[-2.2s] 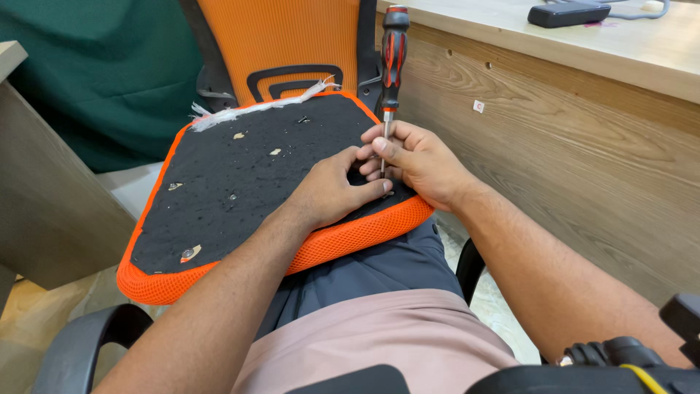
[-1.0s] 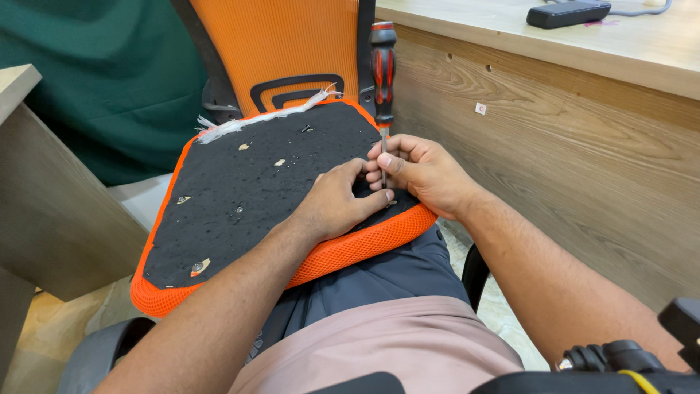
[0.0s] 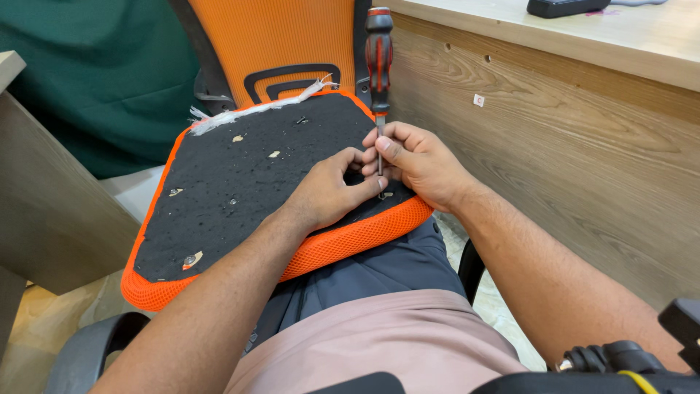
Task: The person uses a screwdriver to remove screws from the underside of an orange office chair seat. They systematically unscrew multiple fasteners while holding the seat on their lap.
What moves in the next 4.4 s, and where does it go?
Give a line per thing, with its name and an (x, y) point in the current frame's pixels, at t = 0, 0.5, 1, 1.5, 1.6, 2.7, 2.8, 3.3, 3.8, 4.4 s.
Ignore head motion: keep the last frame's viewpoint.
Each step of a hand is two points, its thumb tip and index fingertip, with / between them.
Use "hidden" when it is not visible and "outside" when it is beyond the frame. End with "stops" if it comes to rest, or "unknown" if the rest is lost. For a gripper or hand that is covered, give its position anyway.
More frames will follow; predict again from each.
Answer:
red and black screwdriver: (380, 102) (380, 104) (378, 102) (383, 104) (378, 104) (370, 104) (372, 104) (367, 108) (371, 105) (382, 106)
left hand: (384, 183)/(372, 165) (388, 185)/(368, 170) (389, 187)/(368, 173) (387, 189)/(366, 171) (386, 190)/(364, 169) (337, 186)/(334, 174) stops

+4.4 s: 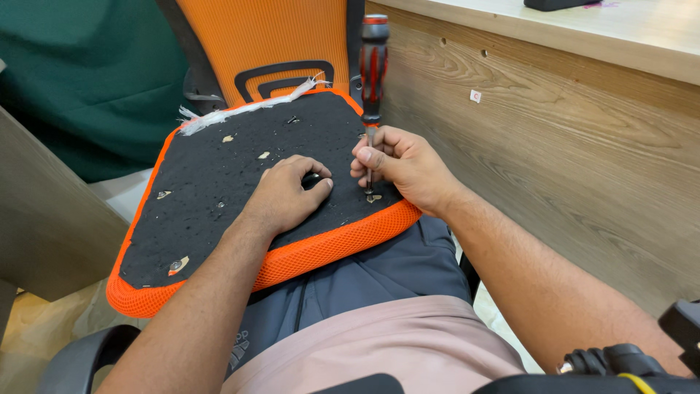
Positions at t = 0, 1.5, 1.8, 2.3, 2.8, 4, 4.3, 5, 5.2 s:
red and black screwdriver: (372, 108) (342, 123) (342, 130) (354, 123) (366, 126) (351, 112) stops
orange chair seat with black underside: (258, 192) (258, 193) (257, 195) (256, 199) (251, 199) stops
small dark screw: (370, 195) hidden (370, 209) (366, 207) (363, 208) (361, 195) (364, 196) (358, 199) (358, 200)
left hand: (328, 186)/(324, 180) (329, 190)/(325, 183) (325, 194)/(322, 187) (324, 196)/(321, 190) (320, 196)/(318, 193) (320, 187)/(316, 181) stops
right hand: (363, 150)/(357, 152) (348, 167)/(351, 162) (361, 169)/(348, 164) (359, 166)/(347, 166) (359, 167)/(347, 162) (351, 158)/(346, 149) (355, 152)/(341, 154) (344, 158)/(337, 162) (353, 149)/(338, 154)

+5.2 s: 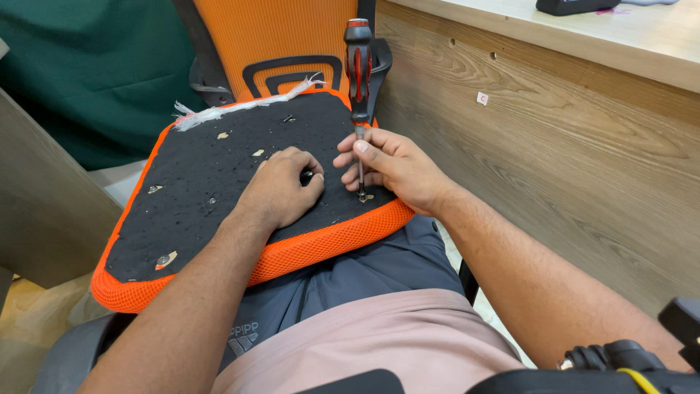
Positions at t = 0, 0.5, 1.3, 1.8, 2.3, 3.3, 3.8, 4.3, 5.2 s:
red and black screwdriver: (359, 111) (355, 110) (346, 118) (350, 119) (349, 119) (359, 113) (353, 113) (357, 115) (348, 112)
right hand: (359, 144)/(344, 149) (359, 150)/(345, 150) (351, 162)/(346, 160) (351, 161)/(348, 161) (350, 162)/(348, 160) (355, 152)/(351, 150) stops

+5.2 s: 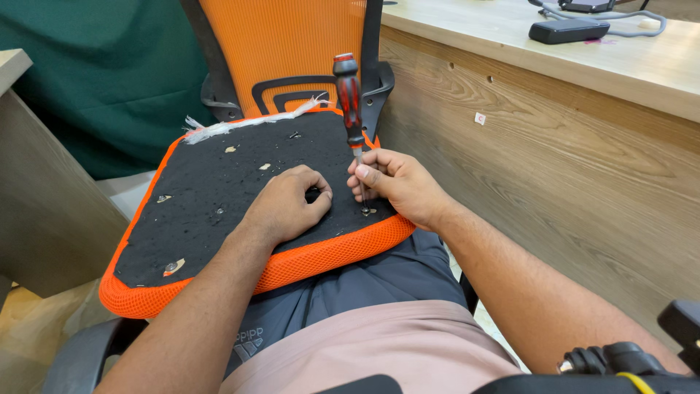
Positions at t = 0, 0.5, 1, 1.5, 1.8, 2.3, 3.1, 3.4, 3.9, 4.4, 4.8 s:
red and black screwdriver: (354, 132) (367, 134) (368, 134) (363, 136) (365, 136) (359, 135) (364, 136) (358, 137) (362, 138) (355, 141) (352, 134)
right hand: (360, 169)/(352, 171) (363, 171)/(358, 172) (367, 168)/(361, 169) (363, 170)/(357, 170) (366, 170)/(353, 170) (367, 163)/(357, 169) (361, 170)/(360, 171) (364, 170)/(353, 170) (361, 178)/(356, 174) (354, 182)/(354, 177) (359, 170)/(350, 172)

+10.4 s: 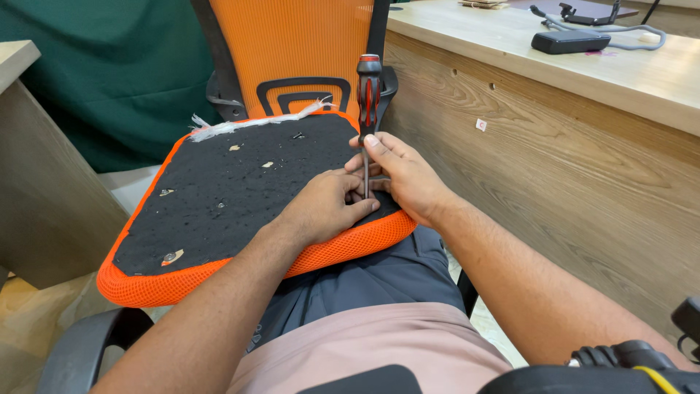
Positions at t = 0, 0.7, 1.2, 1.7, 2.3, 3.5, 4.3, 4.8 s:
red and black screwdriver: (366, 129) (361, 127) (373, 126) (382, 126) (381, 130) (433, 136) (367, 141) (361, 139)
orange chair seat with black underside: (258, 198) (257, 197) (264, 195) (261, 197) (274, 196) (305, 195) (307, 200) (312, 198)
left hand: (376, 208)/(364, 209) (374, 208)/(357, 210) (378, 210)/(358, 210) (373, 209)/(357, 209) (223, 198)/(218, 192) (277, 206)/(247, 194) (340, 204)/(333, 186) (345, 204)/(341, 185)
right hand: (372, 139)/(354, 148) (356, 138)/(351, 146) (368, 133)/(358, 130) (375, 134)/(368, 131) (376, 136)/(367, 137) (415, 134)/(417, 142) (360, 138)/(357, 150) (359, 141)/(351, 151)

